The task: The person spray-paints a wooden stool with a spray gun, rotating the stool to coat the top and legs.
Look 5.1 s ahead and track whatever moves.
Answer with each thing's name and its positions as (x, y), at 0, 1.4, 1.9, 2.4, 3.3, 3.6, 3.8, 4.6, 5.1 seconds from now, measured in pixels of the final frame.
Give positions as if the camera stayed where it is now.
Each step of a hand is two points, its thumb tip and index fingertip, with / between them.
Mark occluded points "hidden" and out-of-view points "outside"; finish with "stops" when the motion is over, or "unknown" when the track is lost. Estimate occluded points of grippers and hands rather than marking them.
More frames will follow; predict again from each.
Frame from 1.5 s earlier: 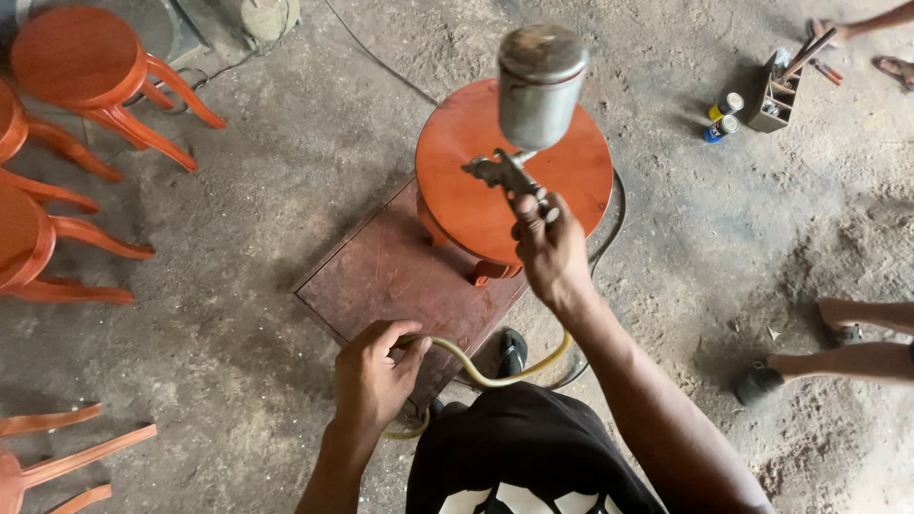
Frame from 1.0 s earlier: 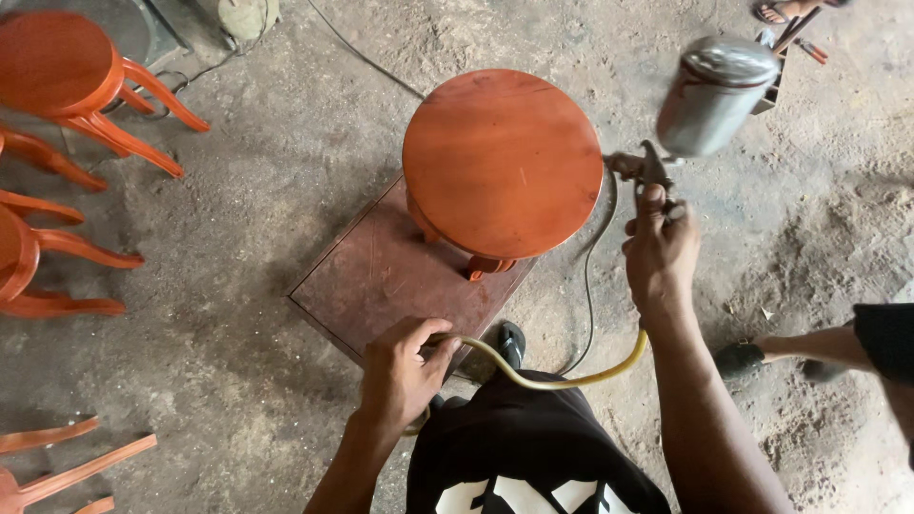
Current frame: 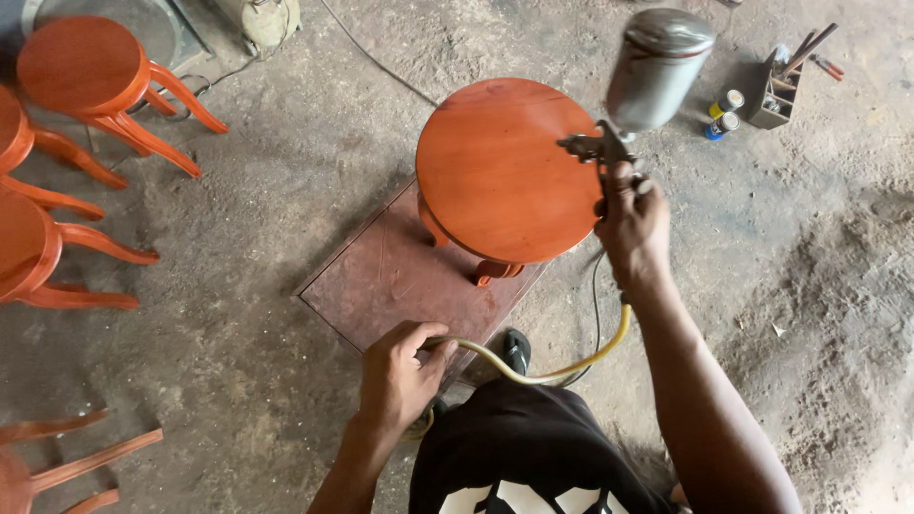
metal spray gun with paint cup: (628, 128) (611, 139) (600, 296) (593, 373) (900, 298) (786, 254) (769, 225) (780, 101) (795, 241)
yellow and grey air hose: (520, 378) (516, 395) (502, 417) (526, 443) (764, 443) (763, 385) (759, 332) (827, 217) (912, 319)
left hand: (452, 343)/(443, 328) (448, 355)/(438, 338) (473, 389)/(463, 367) (504, 427)/(497, 403) (716, 423)/(701, 410) (712, 361)/(703, 353) (714, 318)/(700, 314) (816, 229)/(799, 222) outside
right hand: (624, 160)/(611, 188) (605, 175)/(590, 194) (609, 365)/(610, 372) (632, 464)/(614, 426) outside/(867, 330) (834, 307)/(785, 296) (826, 268)/(779, 246) (815, 141)/(793, 139) (847, 245)/(824, 244)

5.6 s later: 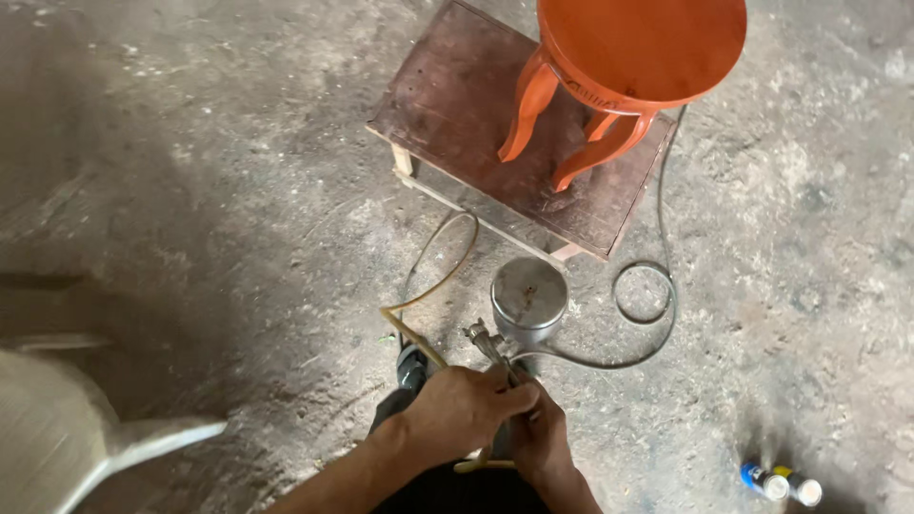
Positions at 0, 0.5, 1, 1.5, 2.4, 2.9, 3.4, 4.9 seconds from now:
metal spray gun with paint cup: (514, 334) (585, 204) (581, 179) (569, 234) (552, 224) (578, 211) (537, 237) (653, 309)
yellow and grey air hose: (408, 331) (479, 311) (481, 306) (481, 337) (468, 334) (469, 309) (463, 334) (485, 390)
left hand: (512, 416)/(536, 395) (457, 325)/(460, 313) (458, 318)/(456, 311) (455, 330)/(453, 324) (441, 335)/(439, 326) (440, 318)/(439, 314) (442, 336)/(442, 327) (454, 367)/(453, 353)
right hand: (509, 405)/(507, 384) (562, 243)/(557, 241) (557, 219)/(561, 215) (553, 278)/(550, 277) (535, 266)/(537, 263) (547, 264)/(553, 251) (519, 270)/(527, 273) (638, 365)/(641, 337)

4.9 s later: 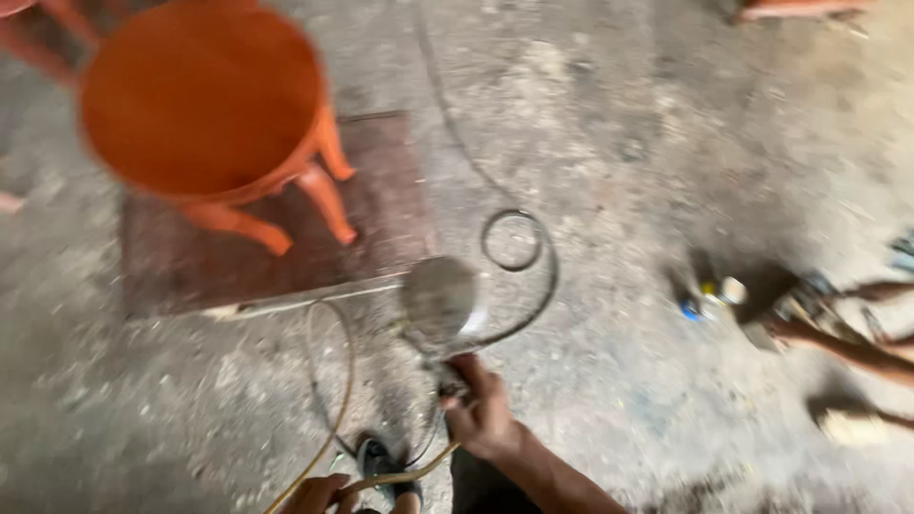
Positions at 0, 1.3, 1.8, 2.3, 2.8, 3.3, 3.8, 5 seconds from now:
metal spray gun with paint cup: (434, 328) (469, 189) (629, 131) (590, 39) outside outside outside outside
yellow and grey air hose: (400, 477) (425, 290) (550, 230) (586, 145) (520, 98) (527, 30) (530, 15) outside
left hand: (354, 484)/(345, 471) (412, 287)/(404, 266) (541, 231)/(536, 207) (559, 140)/(549, 123) (485, 105)/(471, 95) (506, 47)/(489, 41) (519, 38)/(503, 38) (493, 16)/(475, 17)
right hand: (451, 394)/(446, 357) (495, 269)/(497, 234) (670, 194)/(642, 174) (640, 86)/(615, 81) (537, 22)/(522, 42) (490, 4)/(488, 12) outside/(452, 10) outside

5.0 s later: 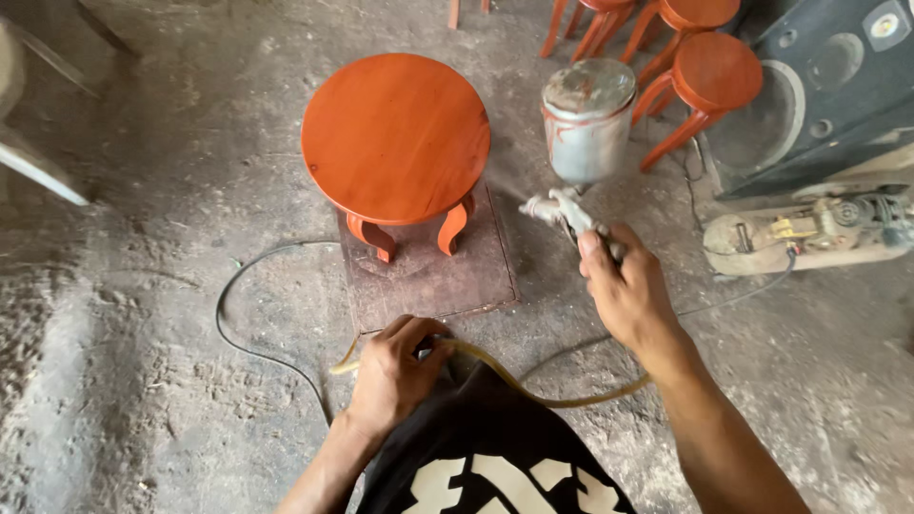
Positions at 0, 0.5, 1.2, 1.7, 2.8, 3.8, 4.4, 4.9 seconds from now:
metal spray gun with paint cup: (580, 180) (575, 142) (560, 112) (409, 163) (557, 257) (523, 265) (615, 234) (580, 298)
yellow and grey air hose: (511, 380) (490, 327) (465, 306) (429, 305) (531, 360) (575, 362) (582, 349) (571, 352)
left hand: (444, 353)/(441, 334) (442, 303)/(439, 283) (412, 289)/(405, 271) (380, 292)/(371, 272) (509, 366)/(504, 343) (554, 362)/(546, 347) (539, 344)/(528, 334) (545, 346)/(533, 335)
right hand: (587, 242)/(591, 259) (587, 199)/(592, 225) (561, 175)/(564, 199) (452, 209)/(467, 233) (574, 300)/(574, 301) (536, 296)/(540, 298) (627, 280)/(607, 266) (610, 334)/(592, 309)

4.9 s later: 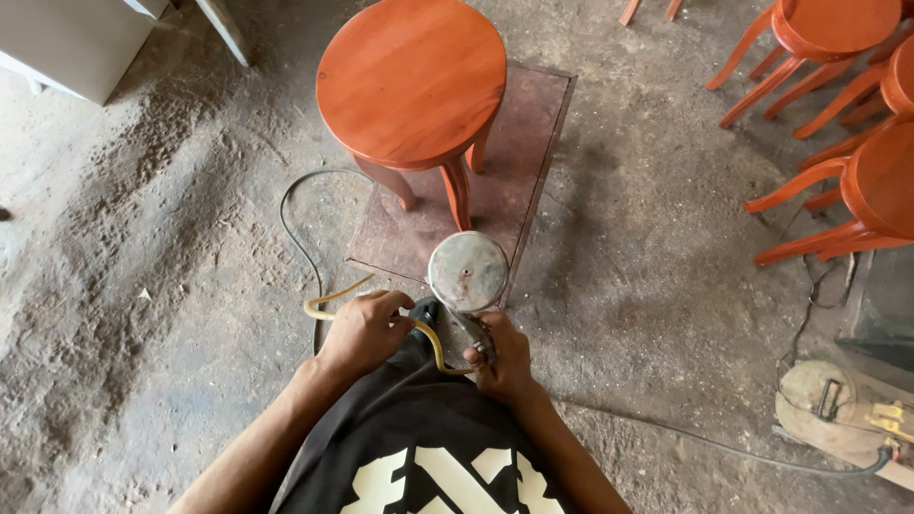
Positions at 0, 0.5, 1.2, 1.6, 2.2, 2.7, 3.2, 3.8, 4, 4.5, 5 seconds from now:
metal spray gun with paint cup: (466, 297) (527, 317) (349, 453) (397, 458) (643, 253) (652, 114) (558, 166) (584, 141) (613, 112) (588, 127) (557, 165)
yellow and grey air hose: (436, 346) (410, 402) outside outside (510, 402) (586, 275) (584, 285) (599, 274) (601, 257) (606, 246) (607, 265)
left hand: (412, 324)/(409, 308) (372, 378)/(368, 358) outside outside (439, 385)/(436, 377) (532, 290)/(523, 285) (547, 287)/(535, 267) (556, 276)/(548, 277) (557, 262)/(547, 262) (572, 248)/(562, 248) (573, 267)/(563, 263)
right hand: (467, 347)/(477, 317) (518, 385)/(517, 363) outside outside/(392, 506) (630, 323)/(620, 301) (664, 179)/(643, 172) (565, 201)/(571, 206) (600, 181)/(596, 189) (638, 161)/(625, 164) (604, 167)/(600, 169) (567, 192)/(575, 198)

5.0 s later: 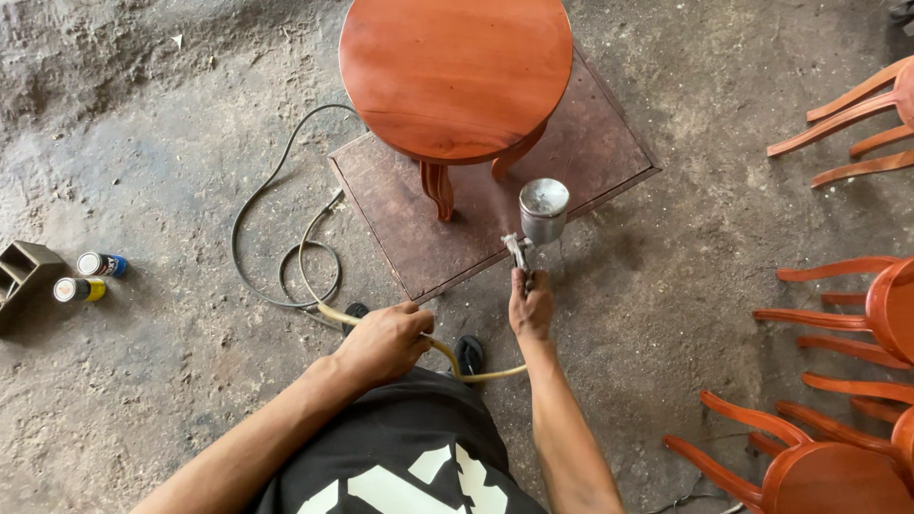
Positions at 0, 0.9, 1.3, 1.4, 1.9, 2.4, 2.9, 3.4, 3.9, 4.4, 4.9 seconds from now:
metal spray gun with paint cup: (533, 238) (547, 247) (529, 255) (532, 257) (558, 257) (575, 259) (533, 269) (516, 294) (471, 279) (520, 268) (589, 234)
yellow and grey air hose: (456, 368) (438, 384) (435, 394) (427, 401) (431, 397) (468, 374) (438, 368) (428, 394) (402, 376) (438, 352) (556, 333)
left hand: (427, 345)/(424, 334) (411, 341)/(405, 330) (420, 353)/(415, 342) (412, 355)/(409, 345) (408, 342)/(398, 331) (428, 361)/(418, 353) (405, 363)/(402, 352) (386, 372)/(380, 360) (383, 361)/(377, 352) (396, 330)/(387, 320) (519, 346)/(507, 343)
right hand: (517, 269)/(524, 278) (554, 282)/(528, 293) (525, 273)/(511, 291) (528, 279)/(511, 295) (559, 315)/(528, 314) (561, 321)/(556, 311) (518, 323)/(513, 307) (502, 369)/(504, 336) (464, 325)/(476, 319) (513, 345)/(516, 297) (617, 281)/(606, 263)

